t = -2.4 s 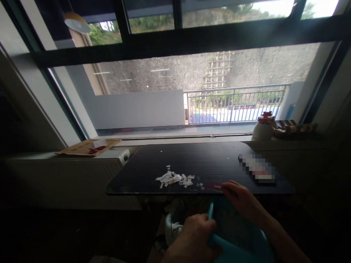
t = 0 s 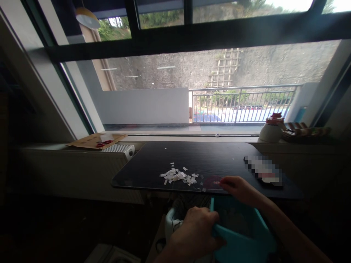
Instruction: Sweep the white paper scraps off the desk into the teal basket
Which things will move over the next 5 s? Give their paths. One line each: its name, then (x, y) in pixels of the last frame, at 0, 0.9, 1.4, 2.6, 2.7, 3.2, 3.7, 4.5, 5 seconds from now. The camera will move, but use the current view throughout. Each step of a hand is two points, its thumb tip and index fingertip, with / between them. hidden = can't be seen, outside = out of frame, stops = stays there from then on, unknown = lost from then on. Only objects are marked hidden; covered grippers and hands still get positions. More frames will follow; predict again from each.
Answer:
teal plastic basket: (240, 229) (240, 228) (237, 227) (233, 227) (233, 226) (235, 227) (233, 228) stops
translucent red plastic protractor: (214, 183) (210, 172) (211, 174) (212, 181) (211, 175) (215, 182) (217, 187) (220, 183) (213, 180)
left hand: (225, 247)/(215, 235) (224, 245)/(213, 232) (222, 241)/(212, 230) (218, 241)/(209, 230) (217, 241)/(209, 230) (219, 242)/(210, 230) (217, 240)/(209, 229) (218, 240)/(210, 228) (216, 242)/(208, 231)
right hand: (219, 184)/(218, 188) (215, 174)/(214, 177) (217, 177)/(215, 178) (217, 184)/(216, 187) (217, 178)/(216, 182) (222, 186)/(220, 190) (222, 190)/(223, 194) (224, 186)/(226, 191) (220, 183)/(220, 187)

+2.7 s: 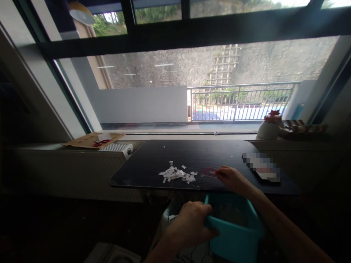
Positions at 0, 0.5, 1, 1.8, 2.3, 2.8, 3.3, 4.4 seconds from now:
teal plastic basket: (233, 223) (234, 223) (233, 224) (232, 224) (231, 224) (226, 238) hidden (234, 228)
translucent red plastic protractor: (210, 172) (214, 179) (216, 184) (219, 181) (213, 178) (208, 177) (207, 176) (204, 178)
left hand: (217, 238)/(209, 227) (218, 238)/(209, 227) (217, 236)/(208, 226) (218, 237)/(209, 225) (215, 238)/(207, 228) outside/(193, 262) unknown
right hand: (217, 176)/(215, 179) (221, 183)/(219, 187) (222, 187)/(222, 191) (224, 184)/(225, 189) (220, 180)/(220, 184) (212, 179)/(212, 184) (214, 179)/(214, 183) (209, 182)/(208, 186)

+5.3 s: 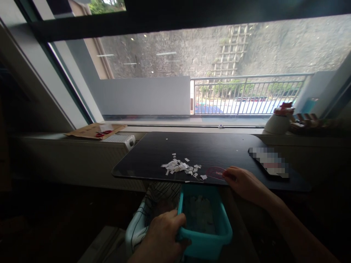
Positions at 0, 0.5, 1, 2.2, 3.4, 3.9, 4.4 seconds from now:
translucent red plastic protractor: (217, 173) (214, 171) (220, 175) (198, 181) (201, 172) (200, 173) (204, 174)
right hand: (223, 175)/(224, 182) (222, 176)/(218, 174) (227, 178)/(224, 177) (206, 185)/(203, 184) (208, 174)/(205, 173) (207, 175)/(203, 175) (209, 176)/(206, 176)

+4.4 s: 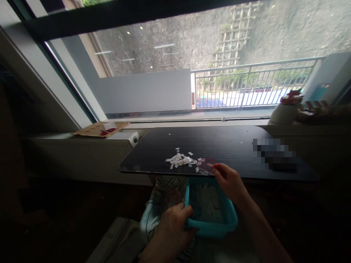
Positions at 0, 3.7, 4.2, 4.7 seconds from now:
translucent red plastic protractor: (207, 167) (219, 152) (221, 151) (226, 154)
right hand: (213, 169)/(210, 169) (225, 158)/(221, 150) (226, 157)/(222, 152) (227, 157)/(227, 155)

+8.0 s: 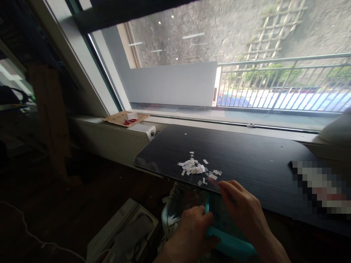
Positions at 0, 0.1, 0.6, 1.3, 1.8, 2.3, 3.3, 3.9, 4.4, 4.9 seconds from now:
teal plastic basket: (226, 229) (224, 232) (222, 230) (223, 229) (223, 224) (206, 217) (223, 226) (226, 222) (226, 223) (227, 227)
translucent red plastic protractor: (214, 183) (212, 187) (205, 188) (208, 188) (206, 184) (206, 185) (211, 184) (221, 185) (213, 177) (211, 182)
left hand: (216, 243)/(210, 230) (216, 244)/(211, 230) (216, 238)/(212, 222) (214, 240)/(212, 223) (210, 239)/(207, 225) (188, 233)/(185, 226) (211, 240)/(206, 225) (212, 238)/(207, 226) (213, 236)/(208, 225) (216, 236)/(212, 222)
right hand: (221, 191)/(216, 189) (221, 194)/(216, 192) (216, 193)/(210, 191) (218, 193)/(212, 192) (216, 187)/(210, 186) (212, 189)/(205, 189) (223, 189)/(216, 187) (230, 186)/(224, 184) (223, 184)/(217, 181) (220, 185)/(214, 182)

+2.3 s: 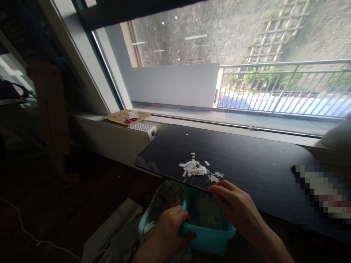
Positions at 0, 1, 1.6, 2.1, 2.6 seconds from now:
teal plastic basket: (207, 219) (225, 229) (228, 225) (228, 226) (229, 231)
translucent red plastic protractor: (208, 187) (213, 185) (223, 186) (216, 179) (213, 183)
left hand: (188, 235)/(186, 228) (213, 243)/(208, 228) (213, 241)/(209, 229) (214, 239)/(210, 227) (217, 240)/(214, 225)
right hand: (215, 191)/(207, 190) (225, 192)/(218, 188) (233, 189)/(227, 186) (226, 186)/(219, 183) (222, 187)/(216, 184)

